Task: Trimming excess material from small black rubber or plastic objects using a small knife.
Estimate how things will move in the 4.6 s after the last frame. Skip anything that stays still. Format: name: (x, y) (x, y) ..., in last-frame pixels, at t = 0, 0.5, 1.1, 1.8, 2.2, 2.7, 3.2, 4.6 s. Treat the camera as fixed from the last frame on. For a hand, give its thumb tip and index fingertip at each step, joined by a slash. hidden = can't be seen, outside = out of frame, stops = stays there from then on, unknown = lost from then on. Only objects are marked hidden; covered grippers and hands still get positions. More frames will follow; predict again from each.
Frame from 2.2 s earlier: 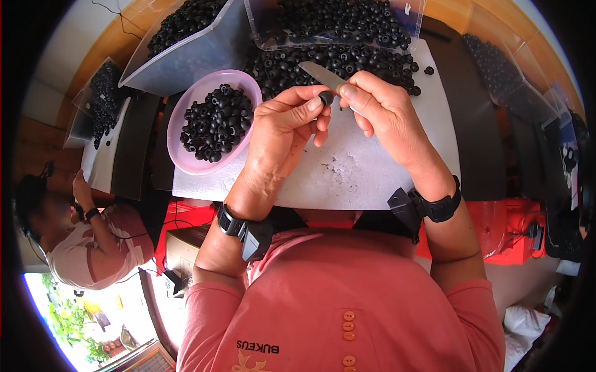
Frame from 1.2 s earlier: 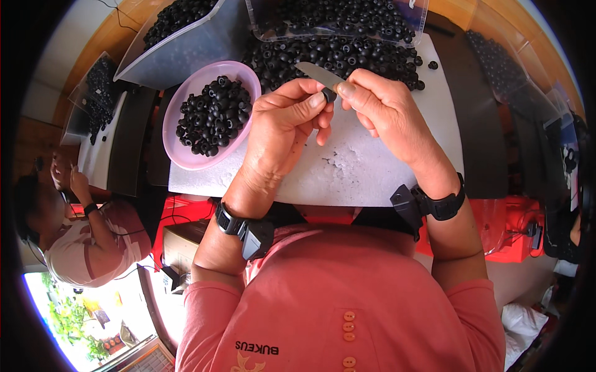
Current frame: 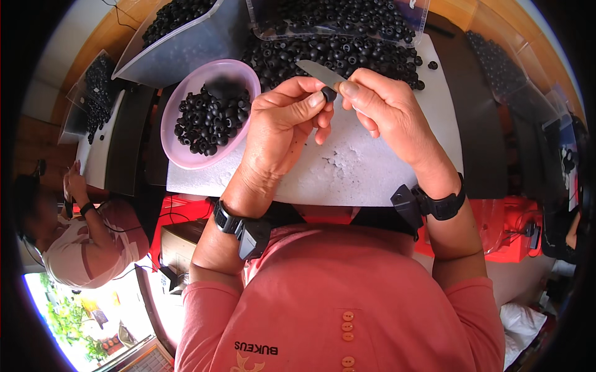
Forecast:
small knife with pink handle: (343, 85) (343, 86) (343, 88) (337, 102) (339, 91) (352, 81) (352, 77) (336, 96)
small black rubber cap: (329, 94) (329, 95) (329, 97) (328, 107) (330, 103) (340, 101) (323, 92) (325, 107)
right hand: (347, 83)/(351, 109) (345, 86)/(351, 111) (346, 88)/(347, 111) (339, 101)/(344, 118) (343, 92)/(348, 111) (346, 89)/(352, 104) (352, 82)/(356, 95) (339, 96)/(345, 117)

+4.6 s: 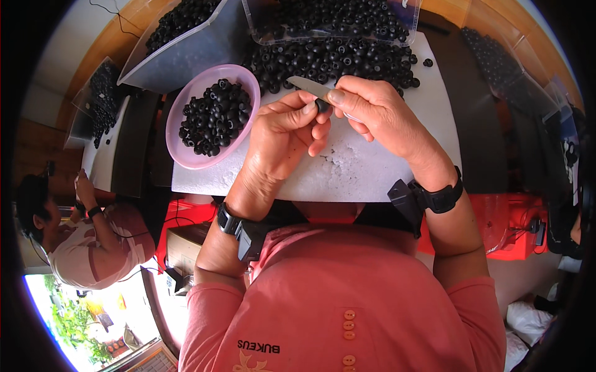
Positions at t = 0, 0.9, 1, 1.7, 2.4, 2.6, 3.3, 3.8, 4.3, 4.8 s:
small knife with pink handle: (332, 96) (328, 99) (327, 99) (331, 104) (426, 47) (424, 47) (404, 46) (399, 46) (370, 59) (360, 80)
small black rubber cap: hidden hidden hidden hidden hidden hidden (333, 110) (336, 101) (332, 85) (342, 92)
left hand: (310, 101)/(320, 102) (309, 103)/(319, 109) (310, 103)/(319, 109) (305, 100)/(319, 94) (321, 107)/(325, 95) (356, 108)/(361, 96) (325, 118)/(326, 105) (330, 109)/(332, 95) (329, 84)/(336, 80) (330, 88)/(343, 85)
right hand: (334, 95)/(341, 115) (331, 100)/(333, 115) (332, 100)/(335, 115) (335, 97)/(343, 113) (429, 30)/(407, 49) (432, 29)/(409, 46) (410, 33)/(390, 52) (404, 37)/(388, 64) (366, 64)/(368, 84) (345, 98)/(354, 81)

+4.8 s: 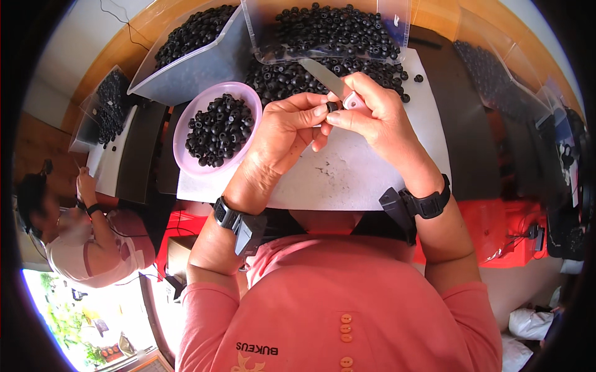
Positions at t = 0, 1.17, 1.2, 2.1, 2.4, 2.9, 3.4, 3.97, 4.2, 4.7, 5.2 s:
small knife with pink handle: (348, 95) (332, 108) (331, 108) (333, 103) (331, 104) (322, 118) (338, 104) (373, 74) (394, 63) (386, 64) (349, 95)
small black rubber cap: (332, 107) (322, 117) (321, 117) (317, 112) (320, 114) (321, 110) (331, 116) hidden hidden hidden hidden
small black rubber cap: hidden hidden hidden hidden hidden hidden hidden hidden hidden (345, 107) (330, 104)
left hand: (322, 103)/(334, 100) (311, 113)/(320, 112) (311, 114)/(320, 112) (309, 109)/(320, 106) (311, 111)/(318, 108) (311, 112)/(320, 106) (323, 115)/(328, 110) (221, 114)/(219, 104) (294, 119)/(294, 110) (341, 110)/(345, 100) (319, 102)/(332, 99)
right hand: (335, 112)/(343, 97) (332, 107)/(338, 123) (332, 107)/(338, 123) (333, 101)/(342, 123) (330, 104)/(339, 125) (324, 115)/(335, 133) (332, 102)/(337, 116) (366, 66)/(365, 83) (386, 57)/(380, 70) (377, 61)/(380, 79) (341, 110)/(341, 94)

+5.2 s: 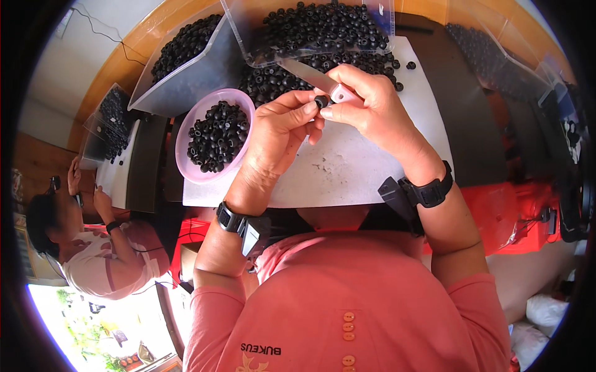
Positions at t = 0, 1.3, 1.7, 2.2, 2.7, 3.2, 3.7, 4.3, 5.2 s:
small knife with pink handle: (338, 91) (326, 101) (325, 102) (335, 88) (325, 103) (322, 107) (324, 93) (323, 88) (380, 46)
small black rubber cap: (321, 102) (316, 109) (315, 111) (307, 105) (315, 113) (315, 117) (314, 112) (308, 115) hidden
left hand: (310, 101)/(324, 96) (306, 103)/(315, 107) (305, 105)/(314, 109) (296, 101)/(312, 101) (303, 108)/(313, 109) (303, 110)/(314, 116) (302, 108)/(317, 106) (298, 112)/(306, 109) (327, 103)/(322, 94)
right hand: (332, 107)/(330, 91) (326, 99)/(336, 114) (326, 99)/(337, 116) (334, 92)/(341, 108) (326, 104)/(336, 116) (324, 109)/(333, 118) (324, 102)/(340, 111) (319, 96)/(335, 107) (368, 45)/(370, 61)

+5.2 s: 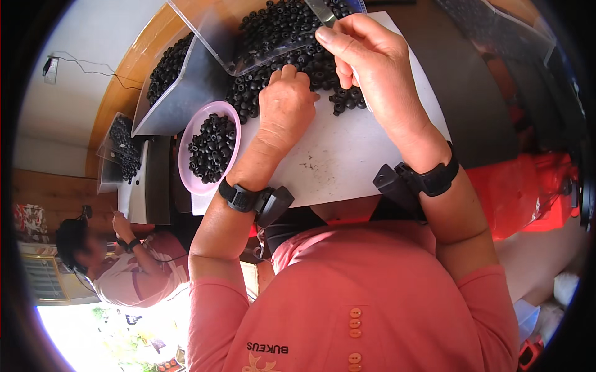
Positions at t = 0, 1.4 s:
small knife with pink handle: (335, 29) (300, 87)
left hand: (313, 97)/(305, 89) (279, 100)/(294, 95)
right hand: (320, 32)/(329, 47) (296, 84)/(317, 100)

